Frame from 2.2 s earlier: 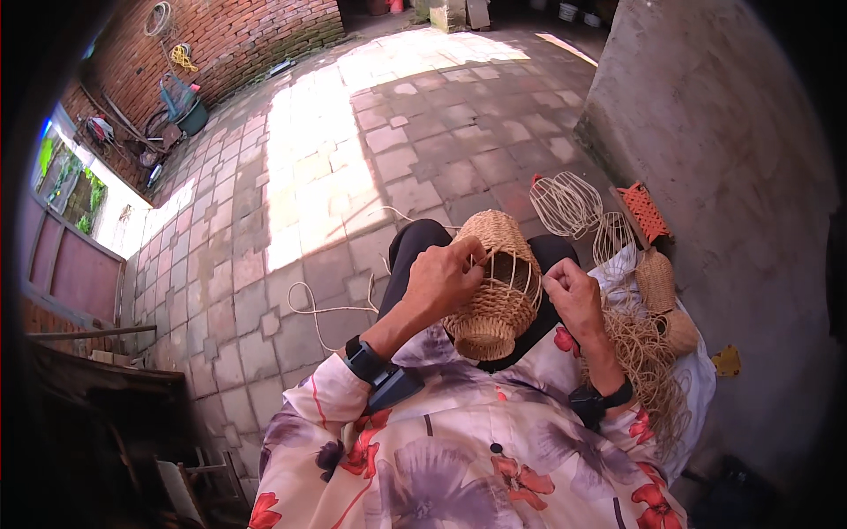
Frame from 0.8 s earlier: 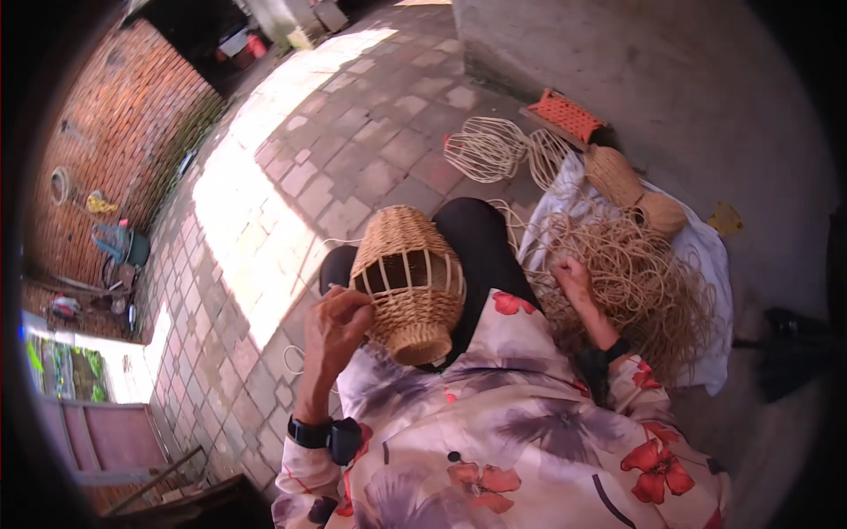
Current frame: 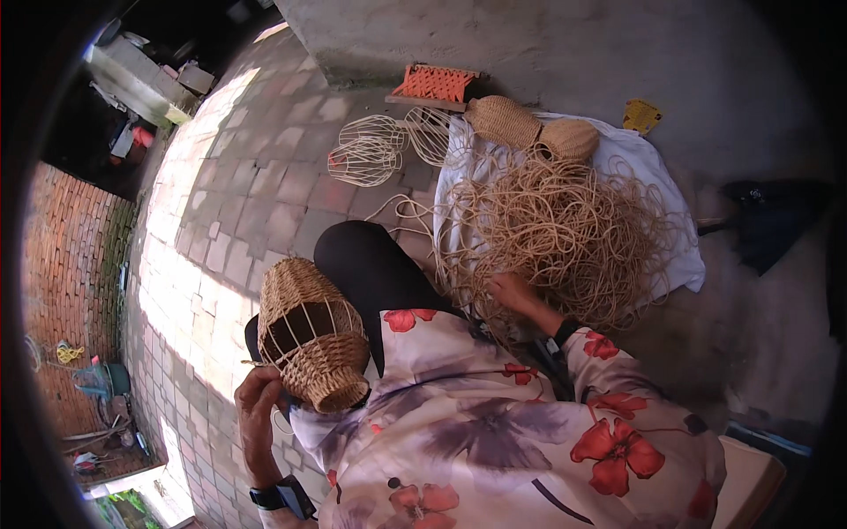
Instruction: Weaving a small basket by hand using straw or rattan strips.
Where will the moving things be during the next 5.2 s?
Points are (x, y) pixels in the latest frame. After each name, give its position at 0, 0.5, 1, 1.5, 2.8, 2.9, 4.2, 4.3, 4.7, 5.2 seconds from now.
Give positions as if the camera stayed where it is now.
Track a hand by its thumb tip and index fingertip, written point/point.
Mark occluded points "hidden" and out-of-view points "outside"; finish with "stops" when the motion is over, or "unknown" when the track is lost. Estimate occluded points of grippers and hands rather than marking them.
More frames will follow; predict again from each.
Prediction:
long twisted straw strand: hidden (565, 220) (500, 190) (281, 349) (302, 263) (295, 265) (281, 359) (283, 363) (286, 372) (275, 376)
left hand: (278, 382)/(279, 376) (279, 385)/(280, 379) (247, 385)/(237, 370) (262, 387)/(276, 386) (168, 443)/(161, 441) (162, 430)/(152, 427) (248, 451)/(254, 443) (259, 446)/(260, 439) (288, 386)/(288, 369) (272, 394)/(282, 388)
right hand: (490, 290)/(496, 290) (562, 216)/(568, 217) (496, 189)/(494, 185) (310, 321)/(304, 313) (386, 178)/(386, 178) (361, 190)/(361, 189) (362, 239)/(368, 239) (353, 233)/(358, 235) (288, 366)/(290, 356) (312, 286)/(303, 284)

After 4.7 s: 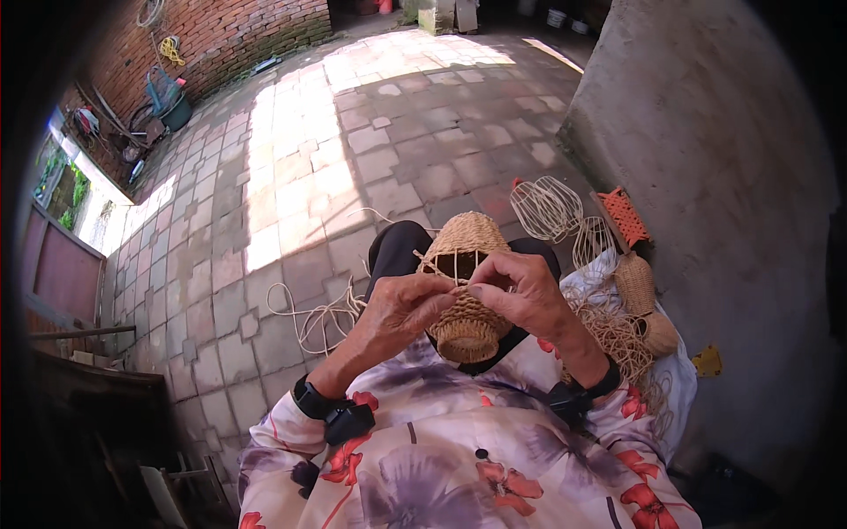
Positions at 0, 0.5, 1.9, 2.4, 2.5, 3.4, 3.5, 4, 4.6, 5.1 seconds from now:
long twisted straw strand: (459, 290) (409, 276) (451, 276) (462, 272) (464, 275) (467, 281) (463, 278) (476, 260) (475, 273) (475, 278)
left hand: (450, 299)/(452, 287) (399, 285)/(403, 289) (427, 273)/(428, 265) (453, 280)/(449, 276) (454, 279)/(452, 274) (431, 276)/(432, 268) (423, 269)/(423, 259) (460, 267)/(453, 265) (467, 272)/(462, 268) (461, 265)/(461, 274)
right hand: (476, 289)/(481, 284) (513, 259)/(511, 251) (481, 262)/(475, 254) (484, 256)/(478, 244) (490, 262)/(482, 247) (510, 274)/(510, 269) (508, 272)/(508, 267) (505, 281)/(500, 278) (489, 278)/(485, 270) (490, 282)/(492, 277)

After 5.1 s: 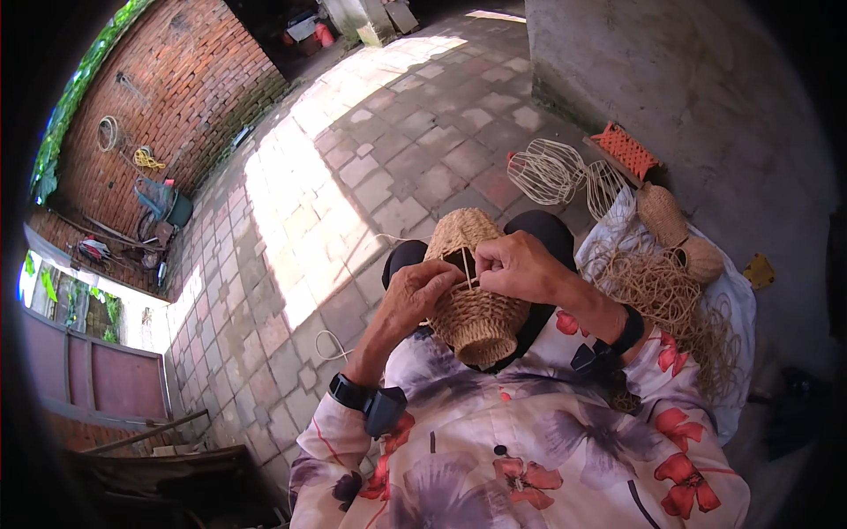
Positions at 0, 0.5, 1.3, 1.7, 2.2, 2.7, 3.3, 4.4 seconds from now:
long twisted straw strand: (470, 280) (469, 281) (486, 270) (490, 271) (485, 273) (489, 278) (489, 278) (473, 288)
left hand: (451, 274)/(458, 280) (449, 279)/(458, 277) (452, 271)/(459, 276) (453, 259)/(461, 251) (470, 284)/(473, 276) (478, 290)/(480, 284) (477, 282)/(485, 270) (455, 285)/(455, 281)
right hand: (484, 280)/(486, 274) (490, 275)/(494, 270) (518, 260)/(524, 257) (520, 276)/(519, 274) (497, 282)/(491, 270) (499, 286)/(490, 276) (502, 282)/(492, 272) (495, 295)/(488, 289)

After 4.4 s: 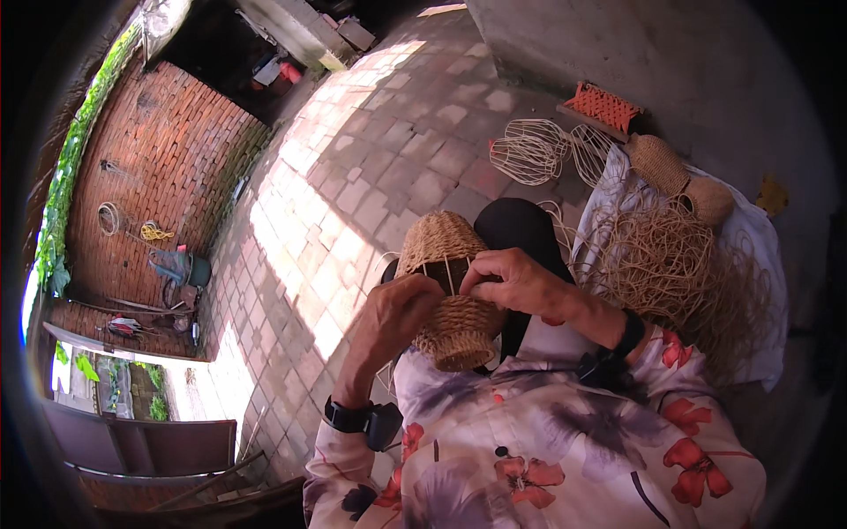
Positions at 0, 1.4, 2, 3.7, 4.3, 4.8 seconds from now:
left hand: (432, 299)/(433, 295) (434, 317)/(472, 266) (443, 307)/(476, 249) (436, 322)/(436, 318) (440, 324)/(438, 318) (436, 308)/(435, 296)
right hand: (475, 300)/(468, 295) (477, 291)/(468, 283) (476, 293)/(467, 286) (470, 299)/(474, 292) (459, 293)/(459, 287) (463, 299)/(457, 295)

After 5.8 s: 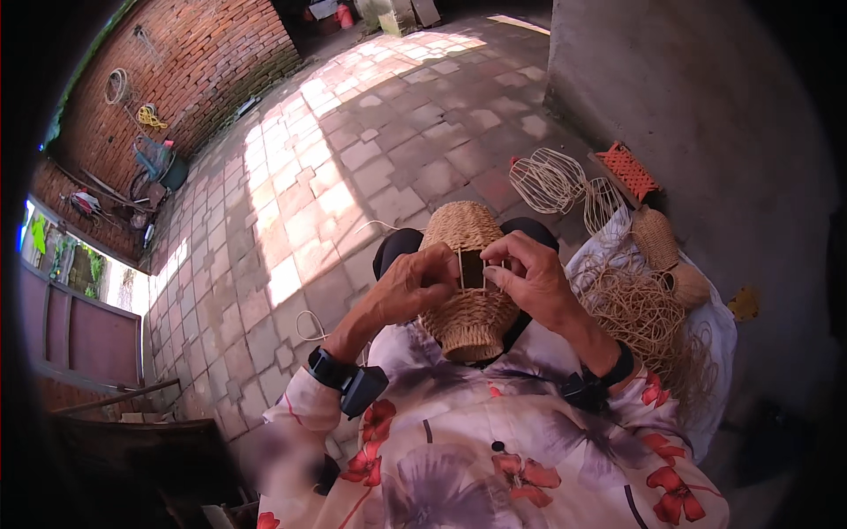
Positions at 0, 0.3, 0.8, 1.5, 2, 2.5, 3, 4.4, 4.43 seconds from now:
partly woven straw basket: (468, 279) (461, 281) (473, 278) (472, 273) (475, 272) (474, 271) (474, 266) (471, 262) (469, 261)
long twisted straw strand: (470, 290) (473, 292) (487, 293) (445, 290) (431, 306) (420, 309) (419, 295) stops
left hand: (448, 291)/(451, 277) (453, 292)/(456, 272) (468, 293)/(476, 270) (447, 258)/(452, 235) (413, 314)/(410, 315) (402, 317)/(399, 312) (413, 291)/(423, 313) (418, 300)/(419, 292) (416, 298)/(418, 289)
right hand: (485, 281)/(485, 265) (475, 275)/(475, 251) (516, 278)/(518, 235) (514, 272)/(522, 218) (516, 265)/(530, 214) (517, 263)/(532, 211) (530, 258)/(534, 212) (532, 253)/(532, 216) (533, 252)/(532, 216)

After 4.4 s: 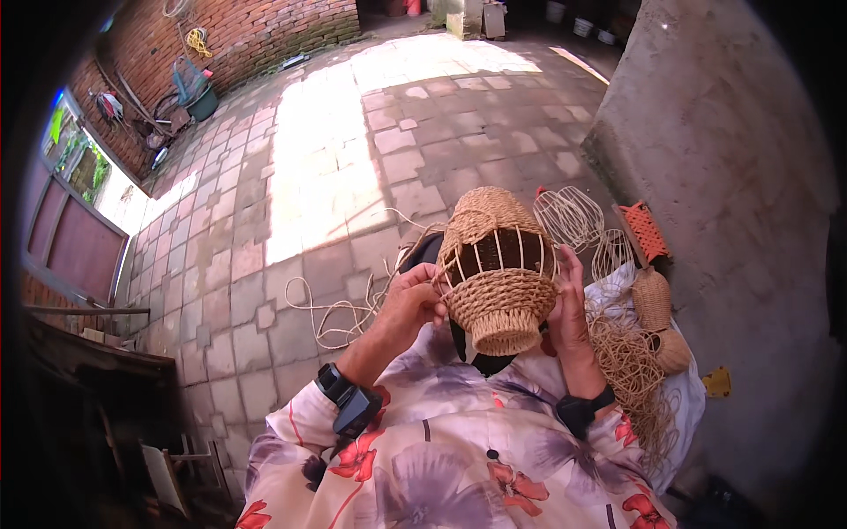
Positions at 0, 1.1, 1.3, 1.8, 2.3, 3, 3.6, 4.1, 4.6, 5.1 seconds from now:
partly woven straw basket: (498, 271) (496, 295) stops
long twisted straw strand: (439, 287) (426, 259) (452, 263) (500, 270) (491, 277) (453, 278) (441, 276) (478, 284) (506, 277) (430, 266)
left hand: (438, 293)/(442, 285) (495, 297)/(488, 286) (432, 267)/(428, 261) (484, 269)/(484, 273) (469, 276)/(458, 267) (412, 277)/(405, 278) (391, 278)/(385, 279) (442, 292)/(445, 277) (452, 290)/(453, 284) (361, 262)/(356, 265)
right hand: (560, 280)/(563, 247) (524, 298)/(533, 277) (530, 296)/(537, 279) (529, 295)/(535, 281) (531, 295)/(537, 280) (530, 296)/(536, 282) (530, 297)/(537, 283) (516, 250)/(525, 231) (696, 316)/(691, 329) (515, 300)/(523, 301)

